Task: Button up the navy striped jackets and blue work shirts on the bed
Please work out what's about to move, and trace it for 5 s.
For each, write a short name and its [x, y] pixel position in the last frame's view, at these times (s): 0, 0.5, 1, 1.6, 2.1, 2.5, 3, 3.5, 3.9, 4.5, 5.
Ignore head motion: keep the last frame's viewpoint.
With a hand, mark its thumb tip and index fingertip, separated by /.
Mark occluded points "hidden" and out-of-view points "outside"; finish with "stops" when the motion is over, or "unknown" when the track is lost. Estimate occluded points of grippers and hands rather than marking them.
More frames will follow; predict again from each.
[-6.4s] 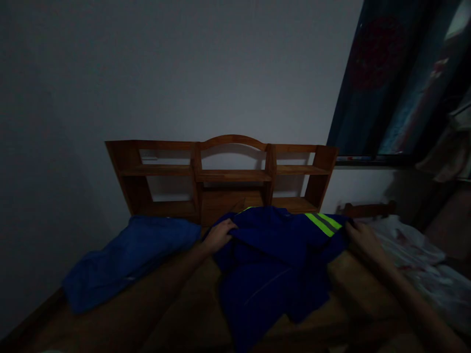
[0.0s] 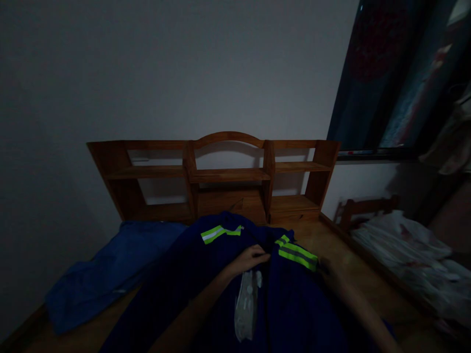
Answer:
navy jacket with reflective stripes: [256, 282] [254, 269] [248, 268] [248, 267] [246, 270] [247, 271] [246, 266] stops
left hand: [269, 258]/[269, 262] [255, 246]/[252, 252] [245, 251]/[243, 249] [242, 249]/[245, 232] [234, 241]/[237, 231] [235, 238]/[235, 232] [236, 233]/[236, 235] [235, 234]/[237, 231] [236, 234]/[238, 227] [237, 235]/[239, 227] [237, 236]/[240, 231]
right hand: [321, 265]/[319, 265] [303, 219]/[298, 215] [261, 241]/[254, 226] [255, 245]/[255, 223] [252, 250]/[246, 242] [248, 233]/[242, 232] [244, 233]/[240, 232] stops

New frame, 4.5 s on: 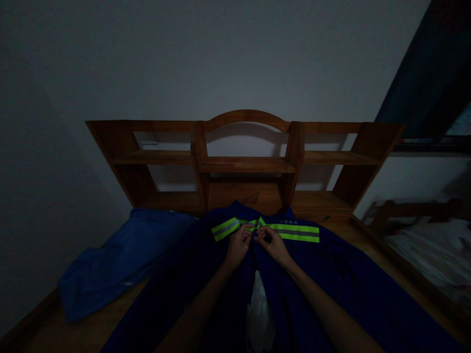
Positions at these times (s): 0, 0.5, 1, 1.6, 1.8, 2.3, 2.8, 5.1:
left hand: [251, 237]/[254, 228] [251, 238]/[254, 232] [254, 236]/[253, 236] [254, 239]/[252, 239] [254, 240]/[251, 239] [253, 240]/[250, 241] [254, 237]/[250, 234] [256, 241]/[253, 237]

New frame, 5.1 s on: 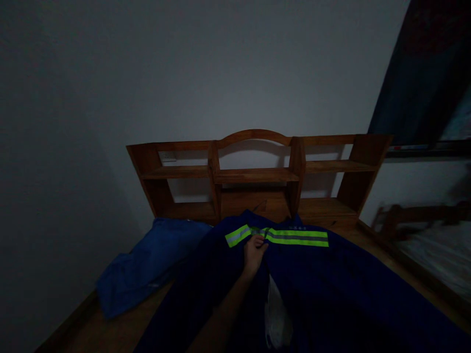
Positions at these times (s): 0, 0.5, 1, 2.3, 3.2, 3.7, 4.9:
navy jacket with reflective stripes: [271, 279] [271, 278] [273, 281] [277, 268] [279, 267] [279, 269] [281, 282]
left hand: [268, 244]/[265, 240] [267, 244]/[265, 240] [265, 244]/[265, 239] [271, 259]/[270, 258] [273, 253]/[274, 255] [274, 252]/[275, 257] [274, 260]/[271, 252]

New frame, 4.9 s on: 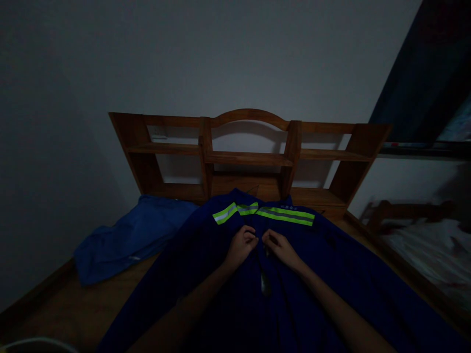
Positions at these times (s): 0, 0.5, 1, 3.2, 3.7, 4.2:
navy jacket with reflective stripes: [263, 261] [262, 262] [263, 266] [263, 274] [264, 283] [265, 286]
left hand: [258, 240]/[255, 233] [260, 243]/[254, 232] [260, 243]/[258, 236] [178, 202]/[178, 191] [243, 282]/[241, 271] [246, 248]/[236, 257]

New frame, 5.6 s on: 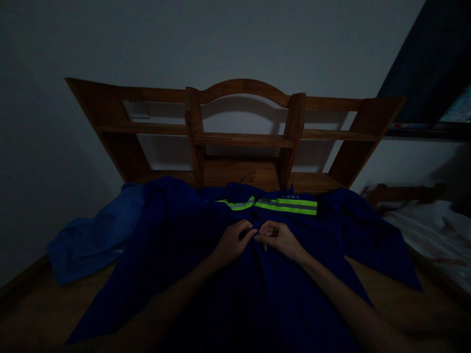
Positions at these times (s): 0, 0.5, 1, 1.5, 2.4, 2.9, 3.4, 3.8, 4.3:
navy jacket with reflective stripes: [258, 257] [259, 257] [258, 258] [258, 259] [260, 258] [260, 259] [260, 258] [259, 264] [259, 271]
left hand: [256, 231]/[254, 234] [259, 235]/[249, 246] [254, 237]/[250, 247] [249, 236]/[250, 246] [254, 237]/[253, 244] [258, 241]/[255, 244] [259, 236]/[254, 243] [224, 237]/[213, 241] [172, 240]/[167, 244]
right hand: [259, 238]/[260, 235] [259, 237]/[260, 235] [258, 241]/[257, 239] [258, 239]/[256, 238] [263, 232]/[261, 236] [264, 231]/[263, 238] [265, 228]/[264, 236] [317, 224]/[320, 227] [346, 243]/[354, 250]

